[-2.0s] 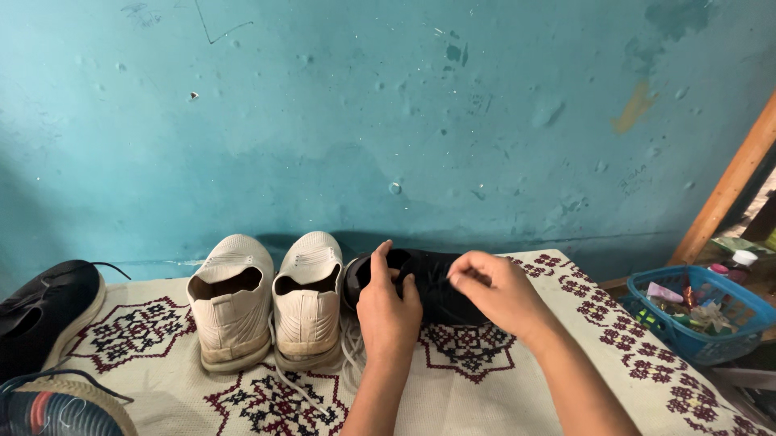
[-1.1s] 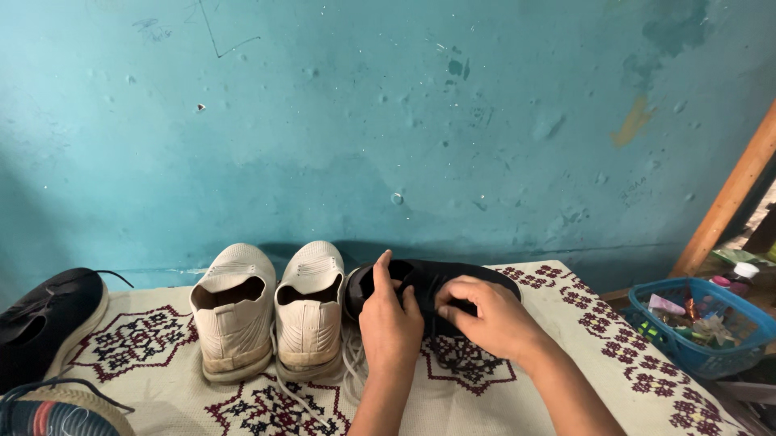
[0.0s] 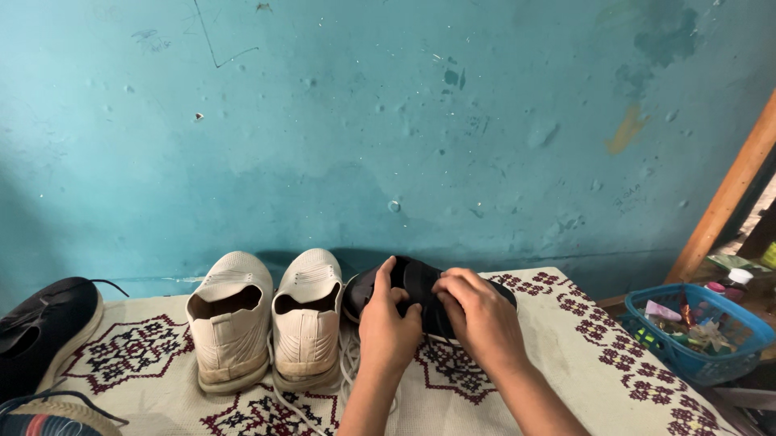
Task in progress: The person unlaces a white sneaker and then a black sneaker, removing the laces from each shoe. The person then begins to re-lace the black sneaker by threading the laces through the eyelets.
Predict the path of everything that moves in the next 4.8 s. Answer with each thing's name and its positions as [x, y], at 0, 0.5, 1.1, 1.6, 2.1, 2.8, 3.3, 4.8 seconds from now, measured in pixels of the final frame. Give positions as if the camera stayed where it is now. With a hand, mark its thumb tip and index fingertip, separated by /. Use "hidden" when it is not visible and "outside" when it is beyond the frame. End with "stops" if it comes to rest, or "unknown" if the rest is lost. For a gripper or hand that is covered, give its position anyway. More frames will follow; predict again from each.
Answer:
black sneaker with white sole: [428, 296] [432, 298] [434, 300] [430, 297] [431, 299] [435, 300] [436, 301] [444, 282]
black shoelace: [438, 294] [446, 296] [461, 286] [441, 292] [449, 287] [463, 282] [454, 291] [450, 257]
left hand: [416, 308]/[387, 258] [417, 310]/[390, 261] [414, 309]/[391, 261] [416, 307]/[393, 260] [415, 306]/[396, 263] [418, 309]/[403, 267] [425, 306]/[404, 272] [423, 279]/[429, 286]
right hand: [444, 296]/[444, 286] [462, 298]/[444, 275] [498, 277]/[496, 271] [448, 296]/[444, 287] [484, 274]/[479, 253] [493, 277]/[492, 274] [501, 277]/[510, 254] [465, 266]/[466, 245]

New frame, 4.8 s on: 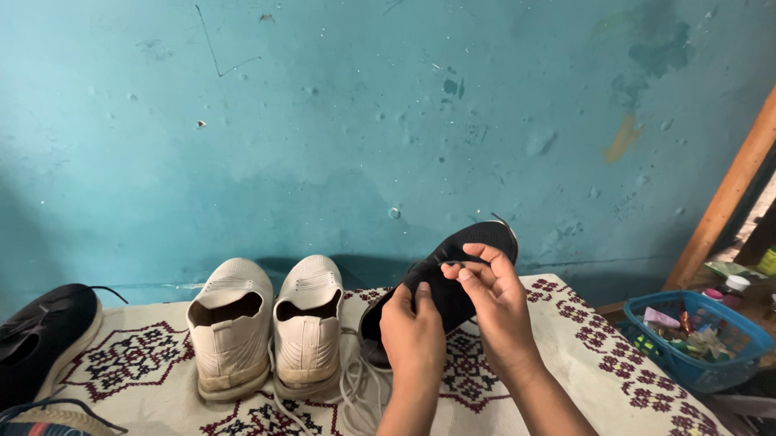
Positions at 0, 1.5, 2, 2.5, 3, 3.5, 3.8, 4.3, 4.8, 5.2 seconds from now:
black sneaker with white sole: [443, 287] [432, 299] [433, 296] [431, 300] [430, 299] [429, 304] [426, 303] [429, 307] [428, 302] [432, 302]
black shoelace: [449, 263] [442, 290] [451, 281] [449, 287] [439, 278] [448, 291] [507, 322] [438, 291] [447, 291] [451, 292]
left hand: [422, 284]/[428, 292] [420, 302]/[408, 300] [416, 297]/[408, 305] [413, 296]/[403, 303] [413, 298]/[404, 305] [410, 298]/[406, 309] [405, 295]/[400, 305] [413, 298]/[402, 294] [439, 312]/[386, 287] [416, 308]/[401, 298]
right hand: [464, 271]/[464, 250] [456, 293]/[462, 311] [476, 278]/[482, 269] [467, 295]/[471, 288] [467, 294]/[464, 278] [459, 298]/[468, 295] [521, 309]/[530, 309] [452, 306]/[438, 291] [454, 298]/[451, 287] [465, 284]/[461, 278]

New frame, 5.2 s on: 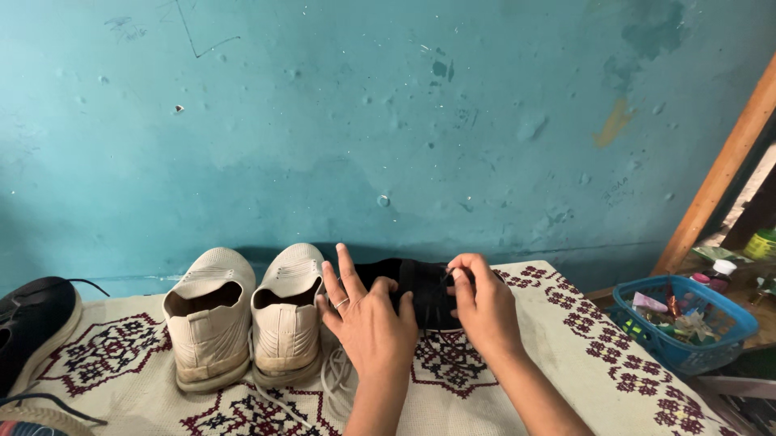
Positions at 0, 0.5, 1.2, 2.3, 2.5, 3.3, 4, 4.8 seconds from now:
black shoelace: [443, 281] [436, 287] [443, 278] [449, 266] [451, 268] [443, 272] [442, 292] [451, 288]
left hand: [407, 298]/[392, 287] [418, 304]/[403, 287] [415, 309]/[400, 292] [415, 306]/[399, 290] [416, 308]/[401, 289] [416, 310]/[403, 291] [412, 312]/[401, 289] [396, 296]/[400, 279]
right hand: [457, 273]/[453, 267] [435, 296]/[436, 282] [454, 280]/[448, 272] [444, 292]/[443, 282] [459, 280]/[457, 278] [447, 285]/[450, 283] [488, 268]/[502, 232] [466, 290]/[454, 277]

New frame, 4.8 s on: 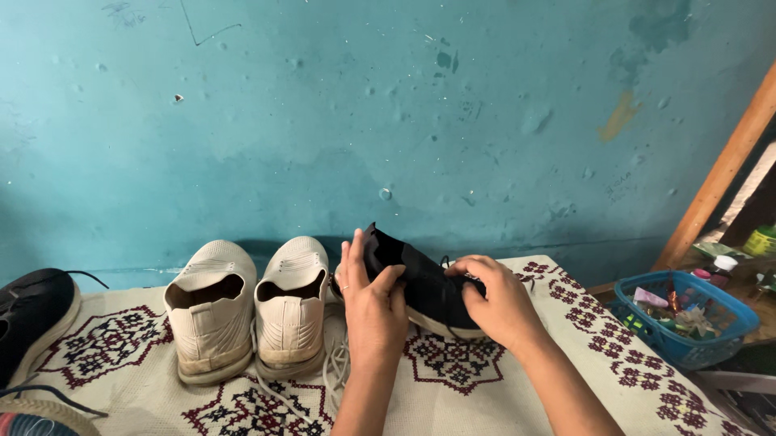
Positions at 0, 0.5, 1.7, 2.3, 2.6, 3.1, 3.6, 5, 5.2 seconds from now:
left hand: [396, 288]/[400, 271] [389, 286]/[380, 261] [411, 298]/[375, 270] stops
right hand: [466, 283]/[455, 270] [442, 307]/[447, 294] [444, 300]/[438, 280] [446, 296]/[448, 293] [486, 270]/[484, 269] [443, 294]/[441, 287] [491, 272]/[491, 266] [447, 287]/[433, 273] [437, 295]/[439, 280]

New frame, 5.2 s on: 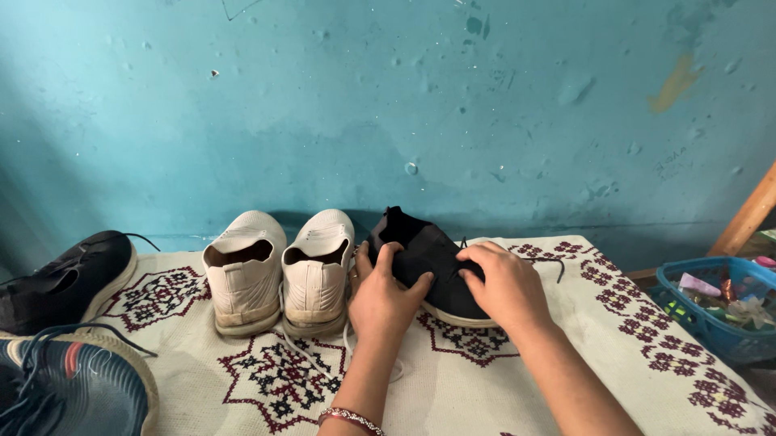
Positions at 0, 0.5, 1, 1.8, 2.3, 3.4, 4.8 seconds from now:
right hand: [461, 271]/[463, 257] [497, 243]/[505, 243] [467, 268]/[465, 255] [478, 258]/[483, 256] [469, 260]/[472, 260] [450, 266]/[474, 269] [457, 265]/[474, 262]

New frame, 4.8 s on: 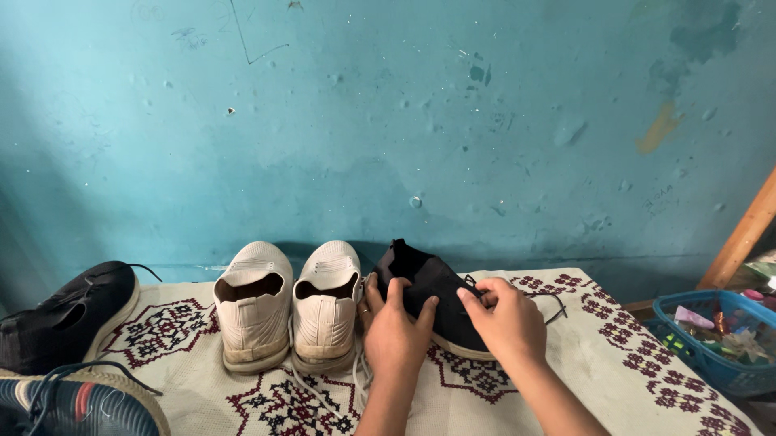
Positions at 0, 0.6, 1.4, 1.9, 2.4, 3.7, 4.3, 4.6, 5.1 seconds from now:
black sneaker with white sole: [440, 300] [438, 304] [449, 301] [457, 288] [460, 295] [439, 270] [450, 272] stops
black shoelace: [473, 289] [457, 302] [477, 292] [483, 267] [482, 274] [484, 294] [477, 277] [475, 280] [491, 297]
left hand: [436, 301]/[406, 282] [432, 305]/[402, 283] [440, 299]/[417, 274] [449, 302]/[432, 256] [441, 291]/[431, 288] [414, 281]/[402, 293] [436, 291]/[421, 298] [440, 291]/[426, 299] [435, 291]/[419, 296]
right hand: [465, 297]/[482, 294] [456, 295]/[448, 298] [490, 273]/[477, 276] [535, 267]/[528, 292] [533, 260]/[540, 302] [509, 286]/[516, 283] [466, 284]/[484, 275] [480, 285]/[491, 287] [521, 295]/[540, 282]

